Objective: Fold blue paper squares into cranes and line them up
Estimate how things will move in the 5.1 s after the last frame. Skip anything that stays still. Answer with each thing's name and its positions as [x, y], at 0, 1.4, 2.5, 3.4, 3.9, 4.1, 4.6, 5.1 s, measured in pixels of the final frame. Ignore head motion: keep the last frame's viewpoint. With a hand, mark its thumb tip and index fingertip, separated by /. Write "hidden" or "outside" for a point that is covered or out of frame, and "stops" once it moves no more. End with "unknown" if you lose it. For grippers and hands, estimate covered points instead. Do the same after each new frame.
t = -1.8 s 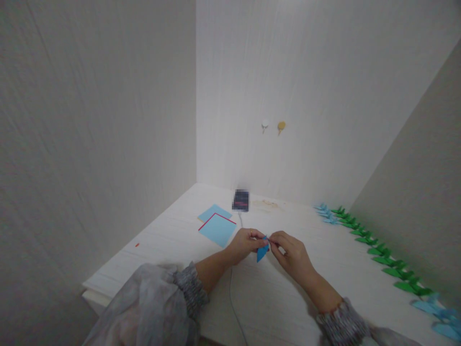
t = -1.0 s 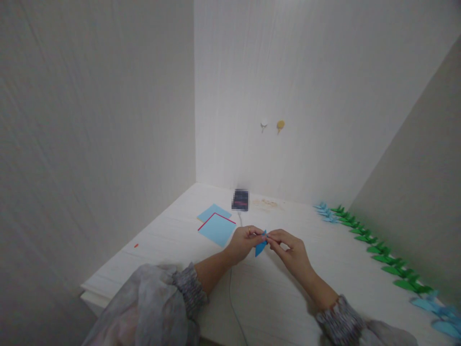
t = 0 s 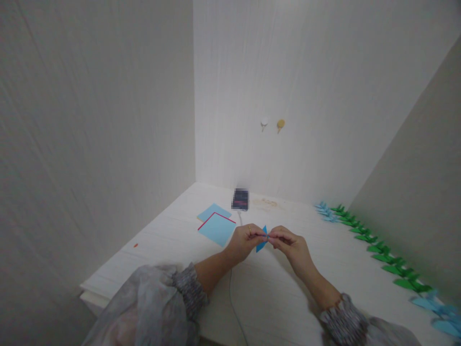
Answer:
blue paper crane: [262, 241] [263, 244] [267, 233] [267, 242] [267, 239] stops
left hand: [267, 238]/[267, 239] [267, 241]/[266, 239] [264, 233]/[263, 239] [264, 240]/[263, 247] [262, 235]/[261, 243] [260, 233]/[259, 242] stops
right hand: [271, 240]/[269, 238] [270, 237]/[271, 241] [268, 240]/[269, 242] [269, 236]/[269, 248] [270, 239]/[268, 245] stops

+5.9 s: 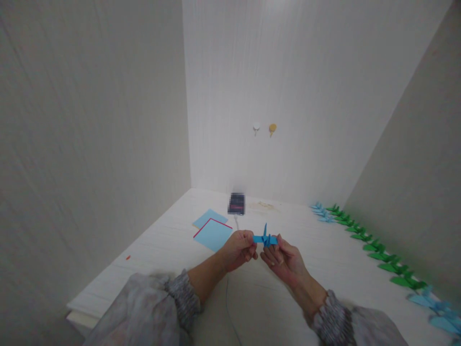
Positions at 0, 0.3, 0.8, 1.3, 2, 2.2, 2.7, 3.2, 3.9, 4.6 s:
blue paper crane: [265, 239] [265, 240] [261, 247] [259, 245] [260, 247] [260, 247] [259, 242] [266, 235] [264, 240] [259, 249]
left hand: [253, 237]/[250, 246] [253, 237]/[250, 246] [255, 236]/[262, 237] [258, 240]/[260, 240] [260, 242]/[261, 242] [260, 242]/[261, 242] [259, 238]/[259, 234] [262, 247]/[259, 246] [252, 229]/[255, 226] [261, 242]/[261, 241]
right hand: [276, 235]/[279, 253] [277, 235]/[281, 257] [269, 240]/[277, 260] [274, 244]/[268, 230] [271, 243]/[263, 239] [271, 241]/[265, 236] [265, 246]/[263, 243] [272, 239]/[273, 244] [271, 242]/[273, 248] [264, 242]/[264, 244]

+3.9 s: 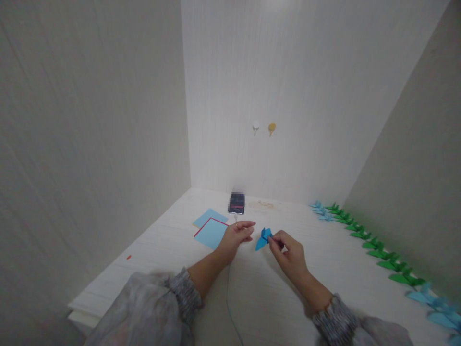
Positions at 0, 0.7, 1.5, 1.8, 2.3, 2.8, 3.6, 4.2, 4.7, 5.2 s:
blue paper crane: [264, 238] [259, 247] [261, 249] [257, 239] [263, 235] [264, 235] [320, 228] [330, 223] stops
left hand: [252, 228]/[255, 225] [261, 240]/[261, 240] [263, 242]/[263, 241] [257, 234]/[257, 235] [262, 243]/[258, 246] [263, 247]/[259, 248] [261, 244]/[262, 245] [265, 250]/[263, 253] stops
right hand: [271, 241]/[272, 246] [264, 240]/[264, 242] [272, 235]/[265, 238] [265, 238]/[263, 237] [266, 237]/[269, 242] [268, 236]/[271, 241] [326, 228]/[325, 229] [338, 225]/[338, 227] stops

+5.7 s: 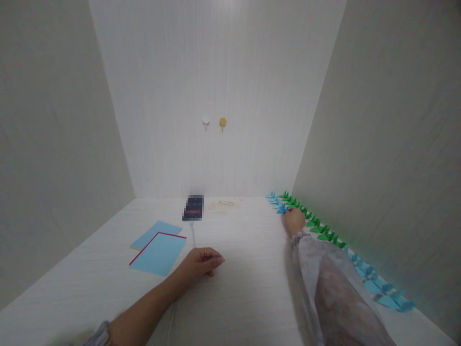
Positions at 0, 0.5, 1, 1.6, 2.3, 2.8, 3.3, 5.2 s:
light blue paper square: [159, 254] [159, 254] [159, 254] [155, 252] [153, 251] [183, 231] [205, 249] [213, 244]
left hand: [222, 259]/[222, 262] [222, 258]/[222, 262] [196, 244]/[197, 236] [185, 248]/[181, 245] [181, 250]/[185, 249] [188, 237]/[195, 224] [197, 231]/[201, 230] [208, 240]/[213, 239]
right hand: [288, 211]/[290, 211] [284, 211]/[284, 208] [208, 245]/[204, 239] [214, 243]/[209, 241] [211, 246]/[206, 248] [202, 246]/[207, 223] [209, 239]/[209, 232] unknown

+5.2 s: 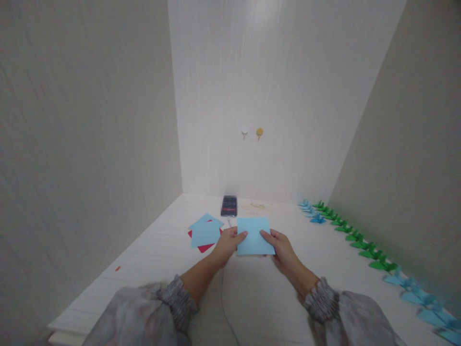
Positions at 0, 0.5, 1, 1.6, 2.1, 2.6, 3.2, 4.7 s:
light blue paper square: [255, 236] [256, 245] [252, 242] [260, 249] [256, 249] [260, 254] stops
left hand: [249, 233]/[252, 234] [244, 237]/[248, 234] [247, 238]/[243, 228] [254, 246]/[245, 226] [251, 237]/[242, 223] [255, 242]/[245, 227] [255, 241]/[244, 228] [255, 240]/[250, 236]

